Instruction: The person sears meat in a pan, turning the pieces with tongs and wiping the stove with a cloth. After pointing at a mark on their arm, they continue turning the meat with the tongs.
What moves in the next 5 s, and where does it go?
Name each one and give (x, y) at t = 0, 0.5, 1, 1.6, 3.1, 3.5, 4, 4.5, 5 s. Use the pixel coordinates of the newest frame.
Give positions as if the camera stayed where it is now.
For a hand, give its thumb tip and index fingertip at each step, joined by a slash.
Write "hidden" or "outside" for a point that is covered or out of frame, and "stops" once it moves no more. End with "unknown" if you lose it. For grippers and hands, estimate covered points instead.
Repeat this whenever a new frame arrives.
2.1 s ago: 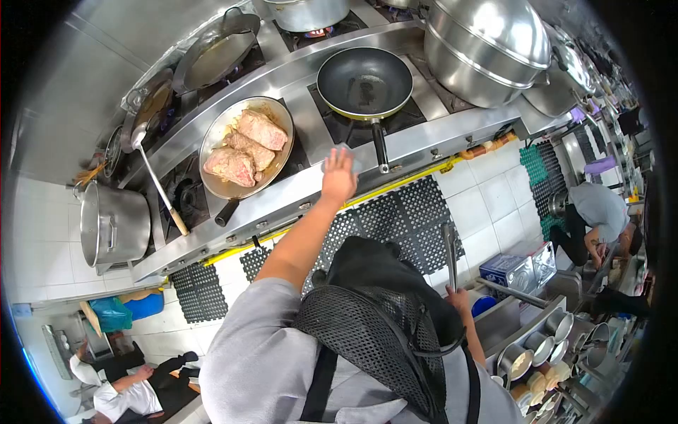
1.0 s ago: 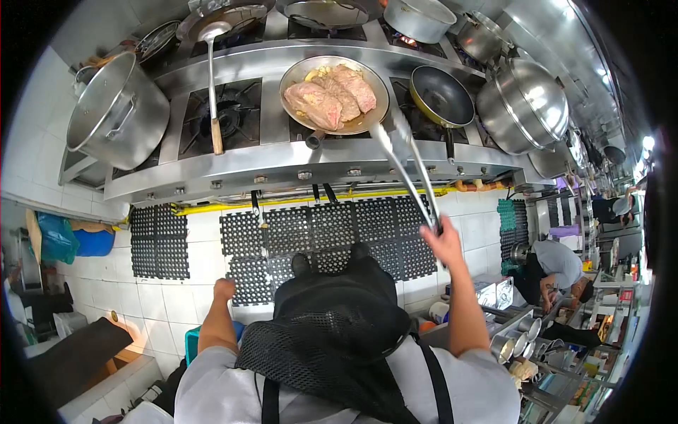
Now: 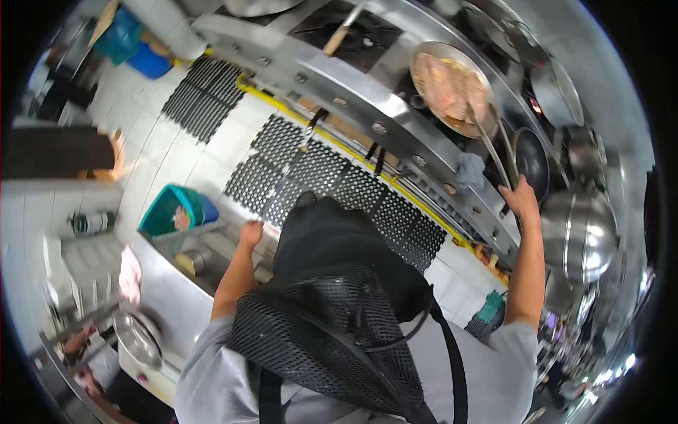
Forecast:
long metal tongs: (495, 154) (501, 156) (491, 133) (460, 132) (504, 150) (486, 141) (499, 148) (482, 164) (491, 172)
thick oblong piece of meat: (476, 94) (476, 94) (476, 94) (476, 94) (476, 94) (473, 92) (481, 92) (482, 106) (488, 103)
left hand: (261, 218)/(261, 223) (264, 240)/(262, 244) (254, 201)/(254, 204) (248, 197)/(247, 203) (431, 105)/(425, 96) (430, 106)/(427, 98) (422, 90)/(418, 84) stops
right hand: (502, 186)/(518, 176) (507, 189)/(521, 181) (492, 174)/(506, 170) (466, 171)/(488, 161) (513, 192)/(529, 183) (490, 172)/(504, 165) (502, 168)/(500, 169) (489, 187)/(468, 179) (503, 196)/(480, 187)

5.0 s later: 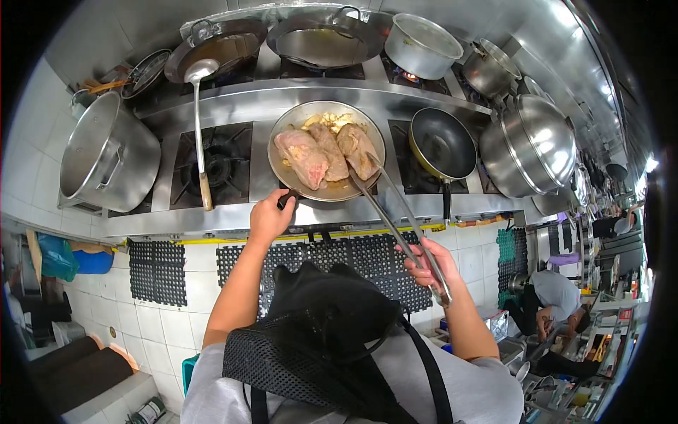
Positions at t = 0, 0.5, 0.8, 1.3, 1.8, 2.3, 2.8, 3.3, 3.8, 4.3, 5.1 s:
long metal tongs: (400, 223) (413, 217) (408, 195) (373, 169) (377, 169) (397, 177) (393, 172) (386, 170) (393, 192) (382, 200) (358, 209)
thick oblong piece of meat: (358, 151) (350, 147) (350, 147) (336, 128) (348, 131) (357, 136) (353, 136) (346, 133) stops
left hand: (292, 197)/(285, 190) (298, 199)/(291, 193) (299, 202)/(295, 194) (297, 199)/(292, 191) (294, 199)/(291, 190) (290, 191)/(287, 185) (300, 195)/(294, 190) (306, 198)/(300, 192) (301, 198)/(294, 192) stops
right hand: (425, 236)/(400, 245) (420, 244)/(429, 231) (417, 214)/(428, 211) (398, 206)/(409, 183) (397, 199)/(409, 186) (423, 204)/(431, 185) (429, 204)/(429, 180) (410, 203)/(418, 176) (420, 230)/(428, 203) (406, 230)/(408, 209) (373, 239)/(369, 231)

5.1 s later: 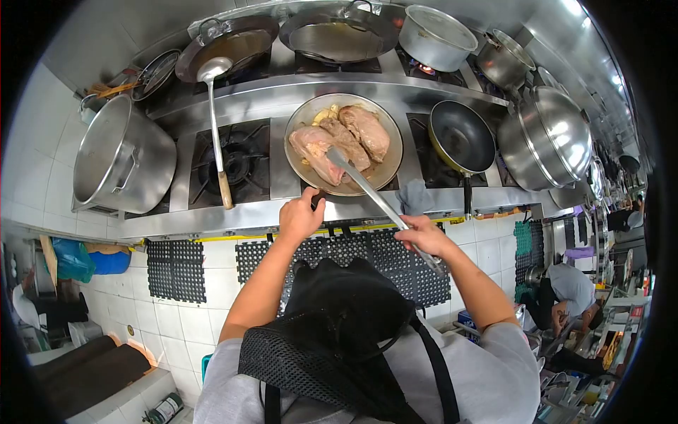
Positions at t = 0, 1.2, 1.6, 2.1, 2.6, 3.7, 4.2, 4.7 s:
long metal tongs: (381, 205) (420, 196) (428, 192) (408, 187) (384, 184) (404, 174) (416, 180) (400, 182)
right hand: (396, 235)/(393, 227) (438, 219)/(437, 207) (449, 202)/(447, 209) (423, 195)/(426, 196) (392, 200)/(397, 200) (443, 204)/(436, 177) (453, 217)/(457, 183) (428, 217)/(430, 191)

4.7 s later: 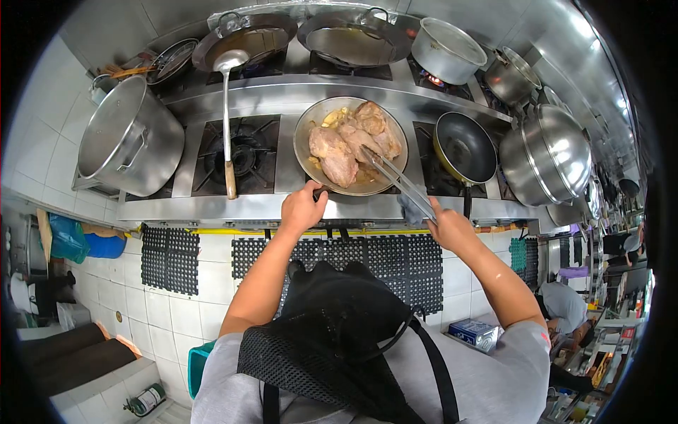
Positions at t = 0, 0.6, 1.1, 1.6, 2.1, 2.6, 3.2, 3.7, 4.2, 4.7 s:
long metal tongs: (404, 184) (401, 190) (400, 217) (378, 200) (378, 206) (398, 223) (390, 217) (367, 190) (377, 199) (429, 190)
left hand: (325, 191)/(317, 185) (323, 190)/(316, 185) (325, 191)/(316, 186) (325, 193)/(317, 187) (326, 189)/(303, 185) (328, 190)/(304, 188) (329, 191)/(306, 190) (332, 191)/(309, 190) stops
right hand: (429, 220)/(432, 195) (417, 217)/(424, 192) (415, 245)/(421, 227) (389, 221)/(399, 207) (396, 207)/(369, 218) (423, 230)/(389, 242) (403, 244)/(407, 230) (384, 221)/(398, 202) (397, 229)/(410, 208) (436, 217)/(442, 203)

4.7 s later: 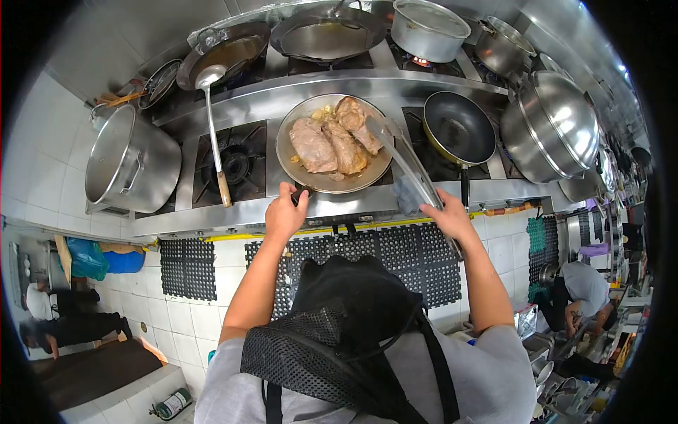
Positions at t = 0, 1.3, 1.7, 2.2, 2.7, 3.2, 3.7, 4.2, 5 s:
long metal tongs: (414, 177) (410, 156) (405, 154) (436, 139) (452, 103) (371, 136) (360, 289) (468, 272) (563, 321)
left hand: (306, 191)/(291, 188) (308, 194)/(294, 192) (307, 194)/(293, 191) (306, 196)/(284, 187) (324, 272)/(318, 271) (306, 308)/(300, 304) (315, 347)/(310, 345) (298, 352)/(298, 358) (475, 378)/(496, 368)
right hand: (423, 206)/(432, 190) (430, 171)/(428, 172) (427, 173)/(429, 151) (454, 189)/(453, 163) (454, 79)/(446, 96) (437, 81)/(428, 119) (393, 306)/(399, 302) (450, 301)/(449, 311) (582, 313)/(580, 311)

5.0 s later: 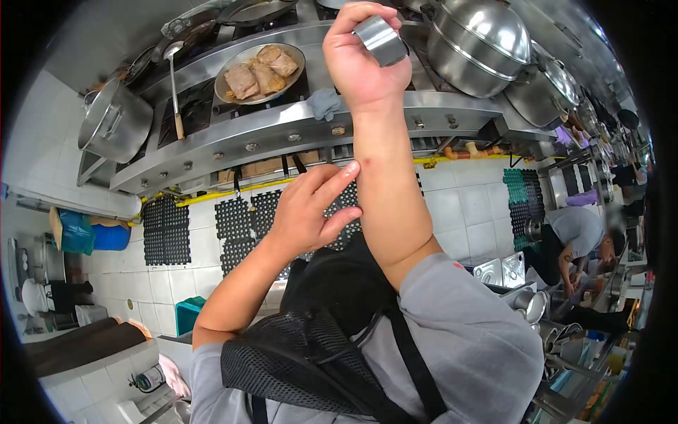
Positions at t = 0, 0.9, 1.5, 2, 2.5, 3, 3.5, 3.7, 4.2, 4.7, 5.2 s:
long metal tongs: (380, 40) (406, 56) (414, 60) (407, 61) (434, 81) (480, 128) (407, 240) (397, 236) (400, 227) (409, 243) (378, 236)
left hand: (360, 210)/(357, 160) (381, 232)/(389, 186) (384, 241)/(396, 196) (386, 239)/(399, 194) (324, 243)/(321, 234) (269, 286)/(269, 288) (303, 269)/(300, 271) (307, 285)/(304, 290) (319, 277)/(310, 274) (274, 277)/(271, 279) (217, 331)/(202, 335)
right hand: (389, 14)/(390, 19) (422, 29)/(424, 38) (430, 32)/(431, 41) (435, 36)/(433, 49) (470, 58)/(466, 71) (462, 123)/(456, 133) (422, 262)/(426, 264) (416, 255)/(423, 255) (409, 250)/(417, 255) (420, 262)/(427, 270) (395, 253)/(405, 248)

